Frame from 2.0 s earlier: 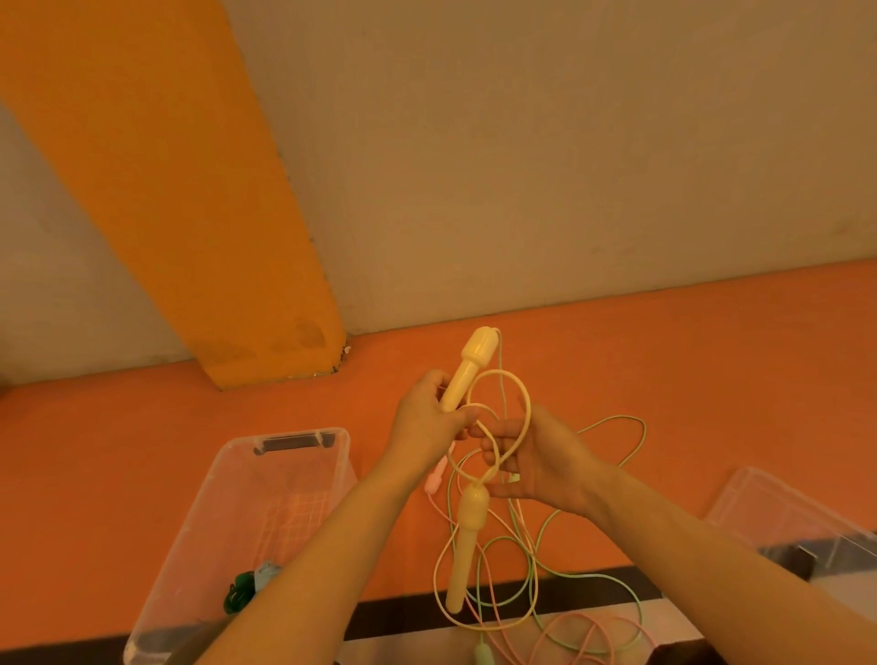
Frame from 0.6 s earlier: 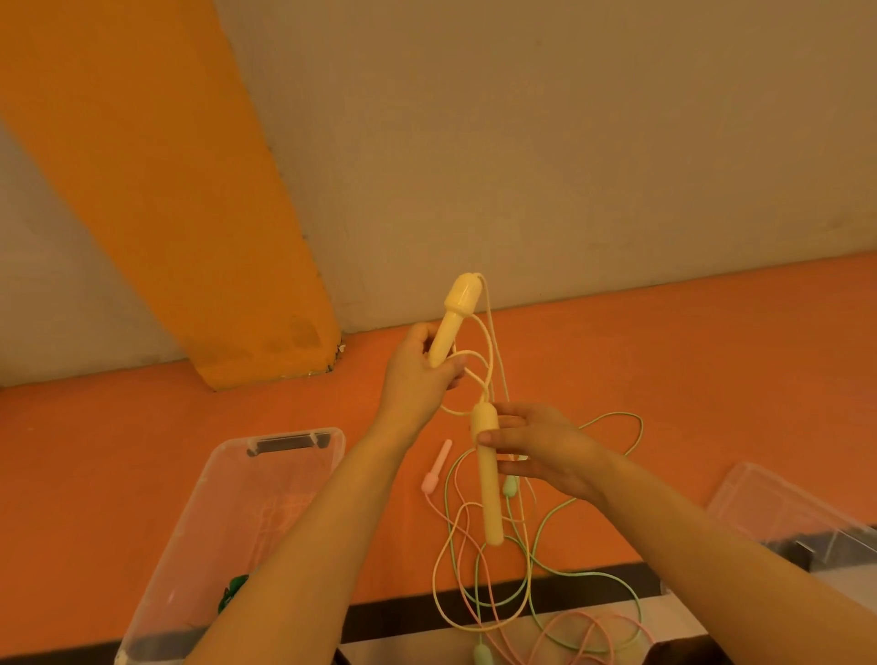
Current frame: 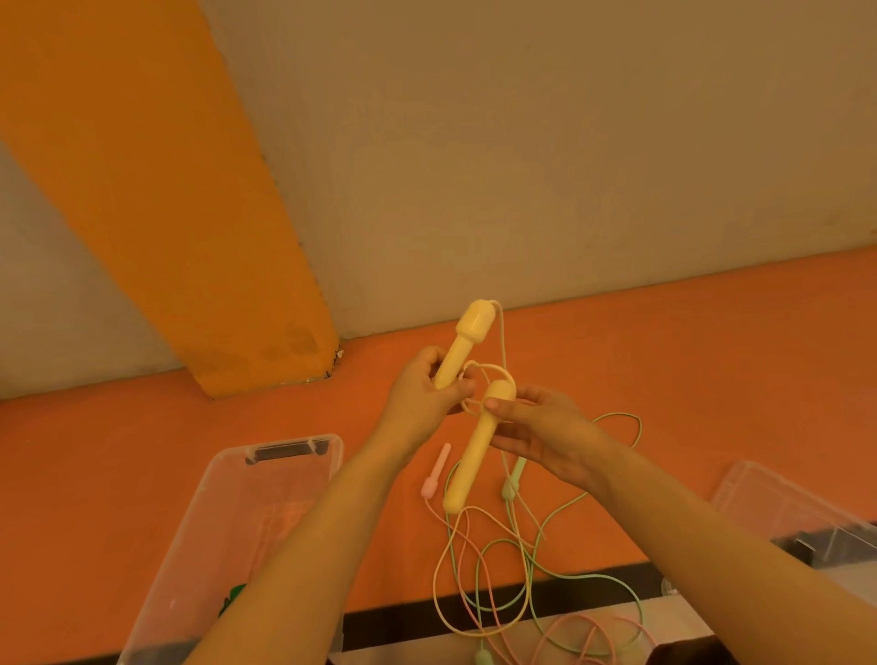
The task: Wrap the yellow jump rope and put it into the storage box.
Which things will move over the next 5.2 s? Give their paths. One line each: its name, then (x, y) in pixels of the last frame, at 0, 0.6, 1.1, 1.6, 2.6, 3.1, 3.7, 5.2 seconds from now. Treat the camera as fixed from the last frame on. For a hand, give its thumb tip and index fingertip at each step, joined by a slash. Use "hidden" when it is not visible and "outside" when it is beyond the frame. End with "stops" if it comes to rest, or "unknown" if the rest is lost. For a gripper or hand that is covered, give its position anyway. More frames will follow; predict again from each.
yellow jump rope: (480, 387) (481, 377) (481, 378) (480, 379) (484, 407) (491, 381) (490, 387) (538, 399)
left hand: (474, 381)/(465, 368) (483, 401)/(474, 377) (486, 401)/(480, 375) (482, 374)/(465, 374) (445, 359)/(428, 378) (483, 383)/(476, 396) (498, 405)/(491, 392) (529, 424)/(512, 384)
right hand: (482, 404)/(487, 392) (533, 368)/(515, 375) (502, 381)/(489, 371) (484, 393)/(492, 381) (560, 335)/(555, 356) (526, 363)/(529, 357) (532, 365)/(537, 383) (556, 417)/(541, 362)

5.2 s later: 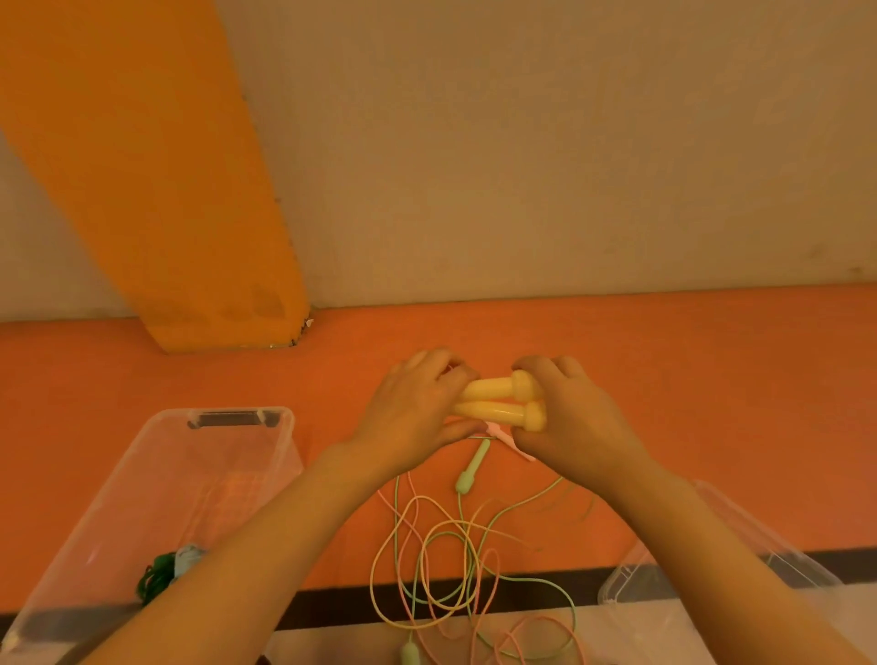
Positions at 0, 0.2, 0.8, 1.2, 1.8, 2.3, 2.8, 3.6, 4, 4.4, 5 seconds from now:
yellow jump rope: (499, 402) (488, 401) (476, 406) (480, 412) (480, 423) (486, 402) (438, 355) (426, 320) stops
left hand: (486, 427)/(474, 381) (452, 425)/(451, 377) (468, 429)/(456, 379) (473, 426)/(473, 385) (466, 445)/(472, 401) (471, 427)/(464, 371) (431, 379)/(405, 341) (426, 347)/(400, 350) (439, 348)/(414, 356) (440, 344)/(416, 353) (445, 341)/(439, 354)
right hand: (515, 423)/(508, 362) (488, 426)/(490, 368) (475, 430)/(478, 367) (493, 443)/(476, 373) (491, 461)/(477, 385) (501, 425)/(506, 340) (540, 415)/(532, 418) (495, 400)/(481, 396) (452, 416)/(439, 423) (416, 429)/(398, 443) (421, 422)/(402, 441)

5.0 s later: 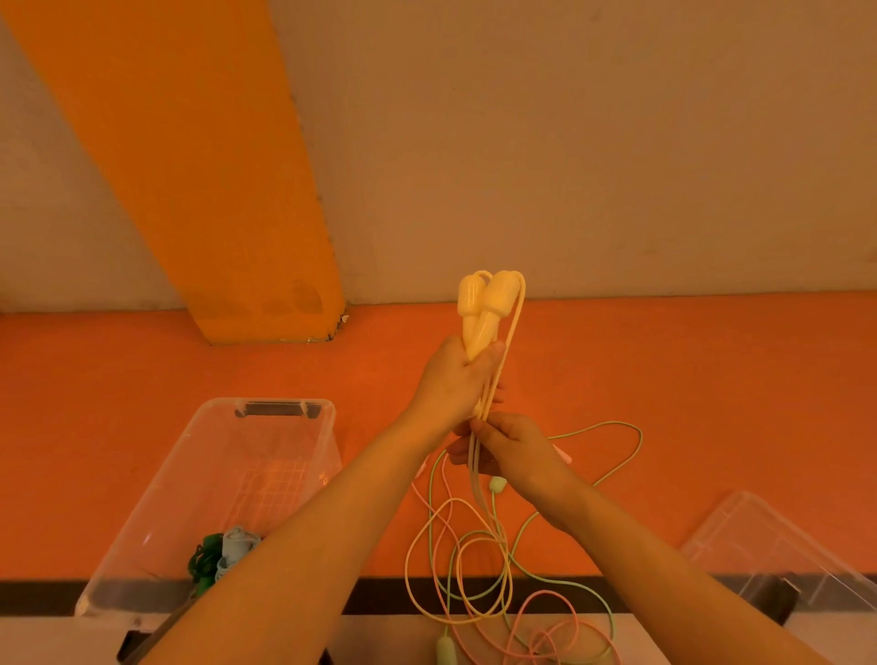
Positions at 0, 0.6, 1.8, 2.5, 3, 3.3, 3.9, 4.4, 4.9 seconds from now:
yellow jump rope: (484, 321) (481, 320) (489, 353) (478, 368) (480, 364) (482, 368) (514, 401) (522, 446) (549, 486)
left hand: (499, 339)/(493, 351) (479, 357)/(468, 348) (503, 408)/(458, 372) (488, 410)/(448, 379) (489, 393)/(450, 379) (484, 385)/(450, 378) (520, 431)/(492, 385) (514, 501)/(499, 423) (537, 531)/(542, 443)
right hand: (472, 418)/(454, 436) (466, 449)/(452, 467) (556, 434)/(572, 458) (580, 404)/(593, 427) (585, 394)/(590, 408) (581, 403)/(581, 409) (599, 385)/(590, 391) (593, 386)/(593, 391) (571, 386)/(579, 385)

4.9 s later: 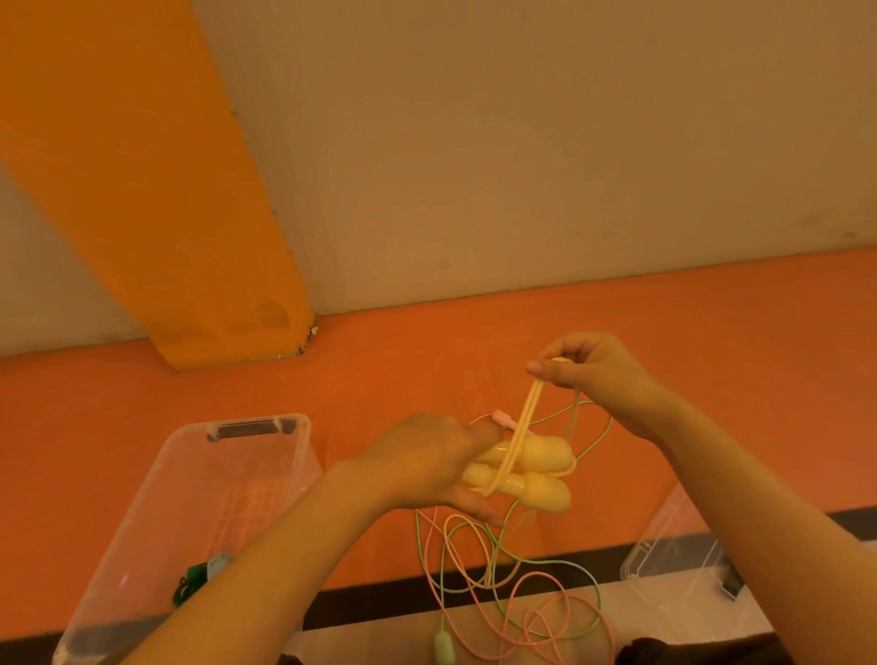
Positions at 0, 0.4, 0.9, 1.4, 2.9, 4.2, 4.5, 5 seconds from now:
yellow jump rope: (513, 469) (498, 446) (483, 408) (472, 387) (415, 345) (419, 382) (422, 388) (395, 374)
left hand: (504, 512)/(504, 429) (492, 479)/(489, 413) (486, 455)/(466, 405) (474, 428)/(452, 403) (425, 357)/(400, 369) (436, 410)/(396, 377) (438, 419)/(401, 376) (413, 401)/(372, 369)
right hand: (524, 371)/(531, 369) (533, 353)/(531, 372) (558, 354)/(551, 382) (553, 363)/(559, 394) (516, 391)/(508, 411) (509, 403)/(519, 428) (494, 424)/(501, 427) (503, 405)/(509, 423)

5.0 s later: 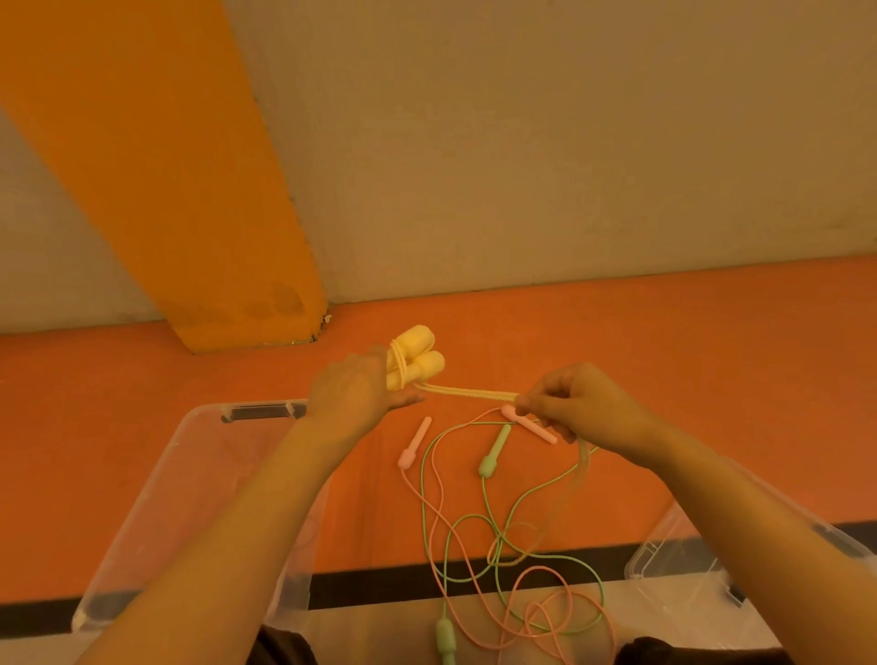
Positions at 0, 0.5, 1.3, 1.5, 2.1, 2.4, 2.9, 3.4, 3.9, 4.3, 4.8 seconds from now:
yellow jump rope: (408, 362) (450, 396) (423, 379) (416, 378) (484, 434) (536, 468) (544, 469) (542, 481) (537, 475) (497, 432) (479, 398)
left hand: (425, 390)/(386, 356) (454, 425)/(425, 378) (434, 407)/(401, 365) (428, 403)/(395, 364) (477, 460)/(462, 403) (513, 490)/(511, 422) (530, 497)/(546, 390) (528, 496)/(576, 433) (510, 496)/(532, 436) (485, 460)/(502, 388) (475, 424)/(477, 352)
right hand: (516, 398)/(520, 416) (530, 363)/(529, 386) (537, 360)/(561, 399) (541, 355)/(562, 396) (561, 323)/(545, 355) (567, 324)/(548, 351) (571, 329)/(565, 356) (559, 337)/(554, 366) (558, 360)/(555, 377) (569, 391)/(570, 382) (555, 393)/(548, 398)

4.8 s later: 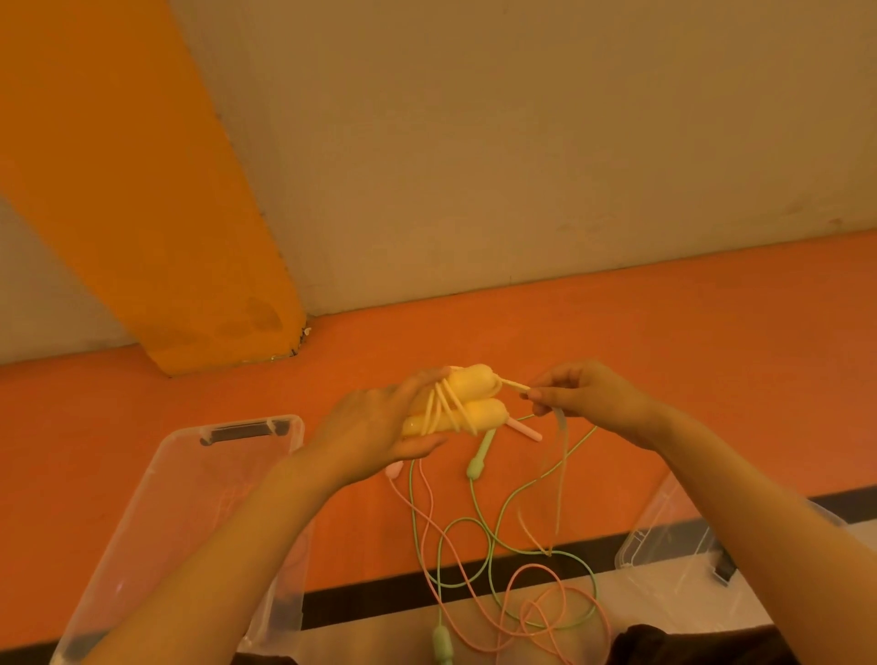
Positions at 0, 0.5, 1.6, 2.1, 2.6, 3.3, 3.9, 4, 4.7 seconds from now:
yellow jump rope: (455, 403) (441, 388) (419, 354) (411, 349) (406, 343) (407, 343) (409, 383) (414, 392) (416, 397)
left hand: (451, 429)/(449, 358) (440, 418)/(431, 352) (423, 378)/(396, 329) (418, 371)/(390, 326) (409, 359)/(376, 309) (409, 356)/(376, 314) (418, 403)/(390, 351) (424, 420)/(396, 356) (425, 421)/(406, 354)
right hand: (529, 392)/(523, 398) (520, 390)/(511, 406) (500, 403)/(491, 410) (480, 418)/(476, 439) (485, 418)/(483, 439) (489, 422)/(483, 440) (475, 416)/(478, 446) (476, 404)/(478, 435) (470, 407)/(467, 434)

